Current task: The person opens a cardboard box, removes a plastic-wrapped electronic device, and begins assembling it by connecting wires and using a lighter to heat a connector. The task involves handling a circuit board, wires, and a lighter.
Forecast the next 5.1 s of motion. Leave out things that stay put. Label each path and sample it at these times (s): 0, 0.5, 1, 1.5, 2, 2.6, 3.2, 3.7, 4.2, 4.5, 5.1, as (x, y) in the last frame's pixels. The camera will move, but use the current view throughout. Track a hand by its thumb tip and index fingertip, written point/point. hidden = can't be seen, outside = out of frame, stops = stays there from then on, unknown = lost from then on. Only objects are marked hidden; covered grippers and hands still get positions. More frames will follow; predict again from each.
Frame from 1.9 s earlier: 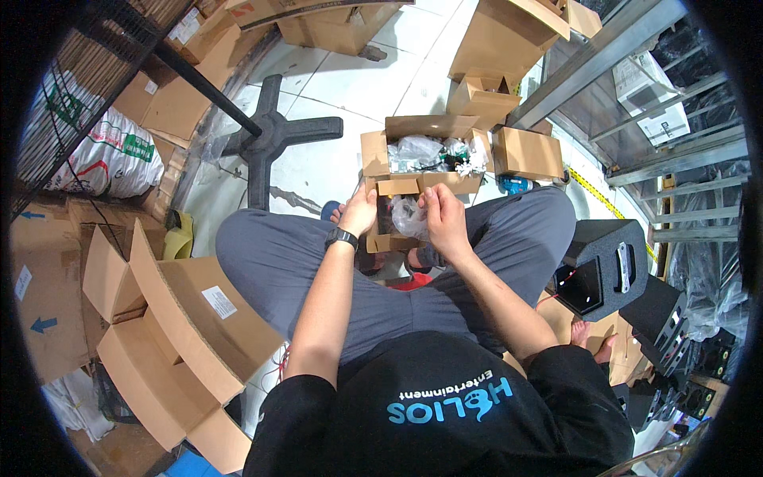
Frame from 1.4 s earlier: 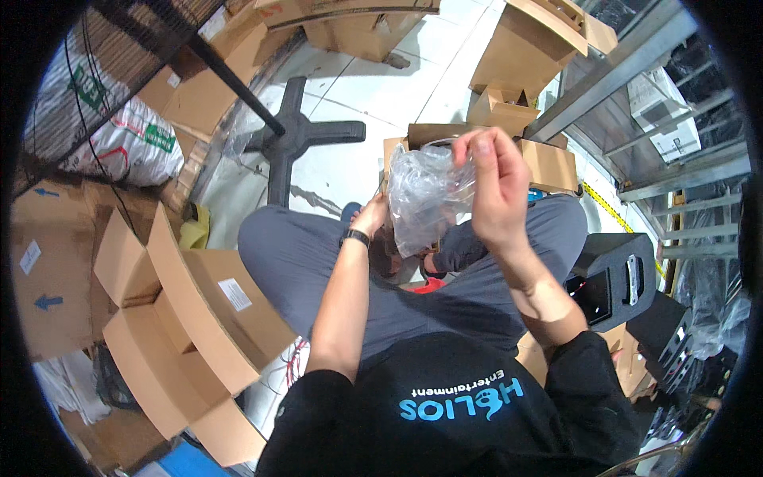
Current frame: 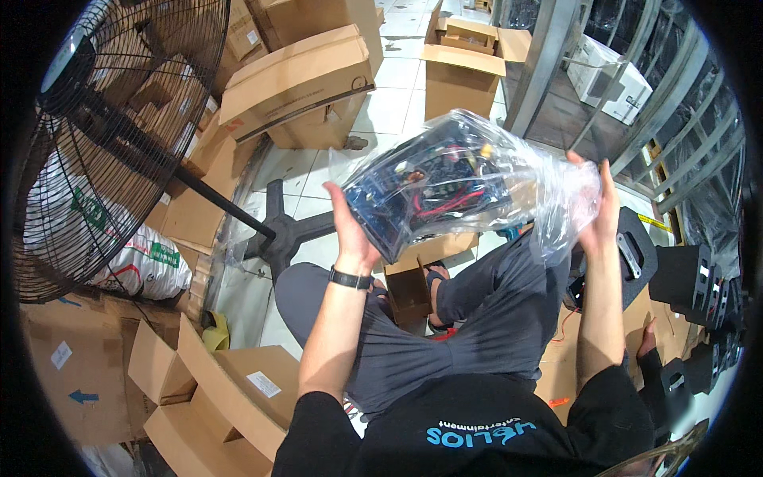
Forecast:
black amplifier module with blue circuit board: (423, 188) (417, 211) (413, 214) (418, 222) (424, 231) (439, 244) (461, 255) (491, 242) (517, 254) (514, 237) (561, 231)
clear plastic bag: (483, 185) (467, 213) (455, 205) (471, 209) (469, 232) (474, 245) (454, 259) (489, 252) (415, 224) (420, 209) (365, 207)
left hand: (323, 185)/(383, 172) (336, 196)/(385, 196) (334, 196)/(382, 196) (343, 197)/(394, 201) (354, 196)/(401, 200) (369, 199)/(406, 211) (374, 225)/(383, 226) (419, 213)/(432, 216) (300, 182)/(314, 199) (366, 188)/(373, 175) (311, 241)/(305, 237)
right hand: (603, 161)/(568, 155) (577, 210)/(569, 213) (526, 222)/(534, 193) (591, 214)/(576, 213) (522, 231)/(519, 221) (497, 252)/(492, 238) (518, 253)/(496, 251) (555, 253)/(533, 245) (571, 275)/(552, 265) (568, 268)/(551, 253) (603, 261)/(591, 249)

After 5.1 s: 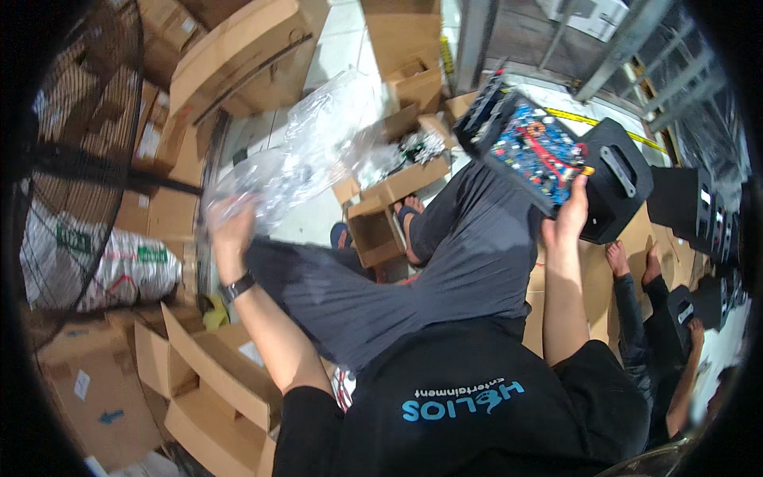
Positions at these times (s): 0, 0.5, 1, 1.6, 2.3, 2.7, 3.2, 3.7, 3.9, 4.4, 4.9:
black amplifier module with blue circuit board: (527, 145) (556, 156) (560, 153) (568, 161) (587, 159) (629, 187) (657, 284) (630, 242) (585, 155) (553, 77) (538, 65)
clear plastic bag: (304, 155) (382, 192) (365, 199) (363, 209) (287, 154) (252, 62) hidden hidden hidden hidden hidden
small open cardboard box: (377, 235) (377, 235) (377, 235) (365, 242) (311, 159) (281, 53) (350, 115) (356, 99) stops
left hand: (256, 202)/(253, 200) (375, 231)/(366, 227) (389, 244)/(385, 249) (360, 218)/(353, 211) (325, 198)/(317, 180) (298, 83)/(290, 68) (341, 110)/(337, 100) (502, 106)/(537, 74) (511, 139)/(579, 105) (503, 21)/(581, 39) (485, 8)/(563, 36)
right hand: (582, 175)/(566, 163) (608, 184)/(593, 169) (611, 187)/(598, 173) (612, 197)/(600, 180) (631, 213)/(616, 188) (656, 245)/(651, 223) (657, 348)/(658, 328) (634, 322)/(635, 292) (612, 236)/(599, 205) (577, 169)/(557, 135) (533, 231)/(532, 233)

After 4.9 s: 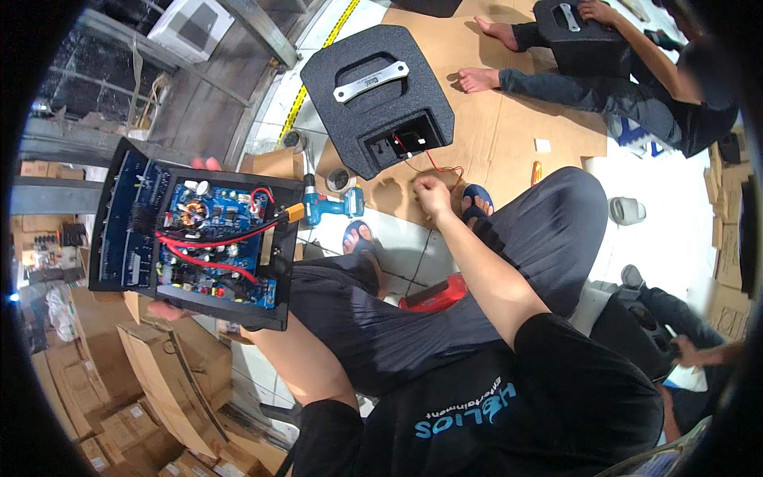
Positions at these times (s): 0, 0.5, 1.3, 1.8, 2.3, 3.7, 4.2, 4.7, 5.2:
black amplifier module with blue circuit board: (203, 238) (209, 231) (255, 192) (329, 219) (313, 223) (309, 216) (316, 206) (320, 205) (315, 213)
thin speaker wire with white connector: (421, 141) (421, 142) (405, 161) (403, 172) (407, 169) (387, 125) (393, 119) (380, 134) (371, 149)
left hand: (146, 320)/(167, 178) (149, 298)/(178, 170) (187, 226)/(246, 127) (270, 237)/(324, 171) (253, 245)/(304, 177) (244, 240)/(297, 175) (263, 215)/(314, 170) (278, 204)/(321, 175) (269, 215)/(311, 186)
right hand: (415, 183)/(417, 183) (406, 145)/(419, 130) (416, 158)/(404, 152) (402, 167)/(401, 158) (415, 193)/(407, 178) (394, 136)/(385, 143) (408, 112)/(401, 141) (395, 139)/(391, 143) (391, 160)/(382, 154)

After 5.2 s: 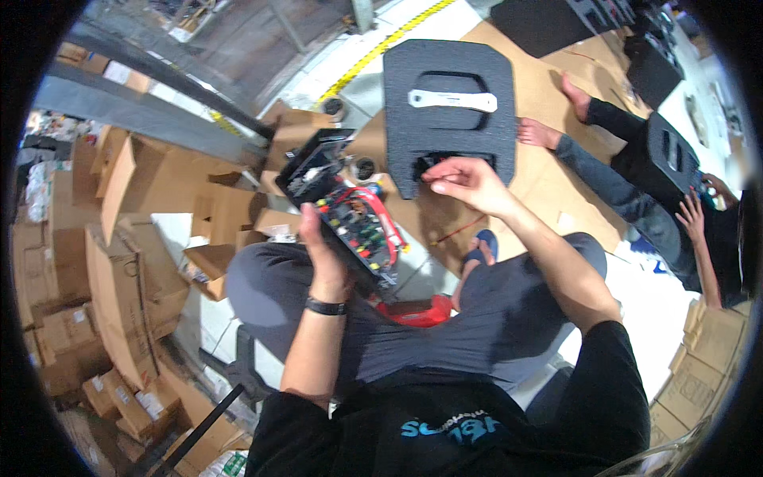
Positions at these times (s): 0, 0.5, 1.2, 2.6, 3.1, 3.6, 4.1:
black amplifier module with blue circuit board: (343, 217) (343, 219) (340, 220) (374, 234) (339, 230) (266, 194) (249, 231)
thin speaker wire with white connector: (432, 179) (447, 162) (445, 164) (434, 162) (431, 162) (445, 176) (442, 182)
left hand: (295, 203)/(348, 183) (287, 202)/(336, 181) (287, 202)/(338, 184) (354, 213)/(372, 206) (283, 220)/(342, 194) (197, 217)/(252, 153) (188, 253)/(245, 185)
right hand: (436, 188)/(429, 176) (447, 160)/(446, 171) (452, 161)/(440, 158) (430, 164)/(433, 160) (430, 170)/(425, 159) (437, 182)/(442, 180) (429, 206)/(439, 197)

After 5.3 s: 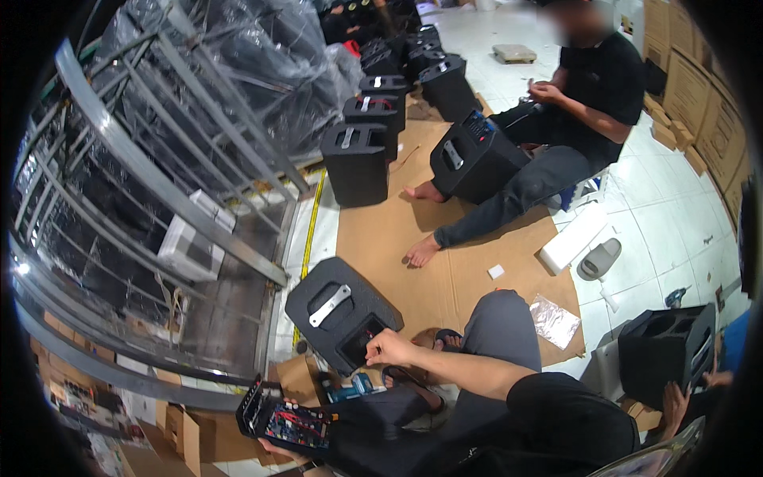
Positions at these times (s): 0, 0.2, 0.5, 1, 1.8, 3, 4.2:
black amplifier module with blue circuit board: (286, 421) (304, 425) (359, 420) (365, 411) (380, 402) (408, 391) (403, 392)
thin speaker wire with white connector: (368, 354) (370, 355) (372, 355) (371, 358) (366, 357) (383, 366) (388, 372)
left hand: (255, 436)/(269, 400) (271, 442)/(289, 410) (321, 437)/(346, 405) (335, 424)/(359, 397) (376, 396)/(352, 414) (398, 384)/(390, 407) (405, 377)/(385, 404)
right hand: (369, 364)/(371, 357) (374, 361)/(375, 357) (371, 360)/(369, 356) (374, 361)/(372, 358) (368, 360)/(368, 357) (384, 371)/(383, 366) (388, 371)/(387, 368)

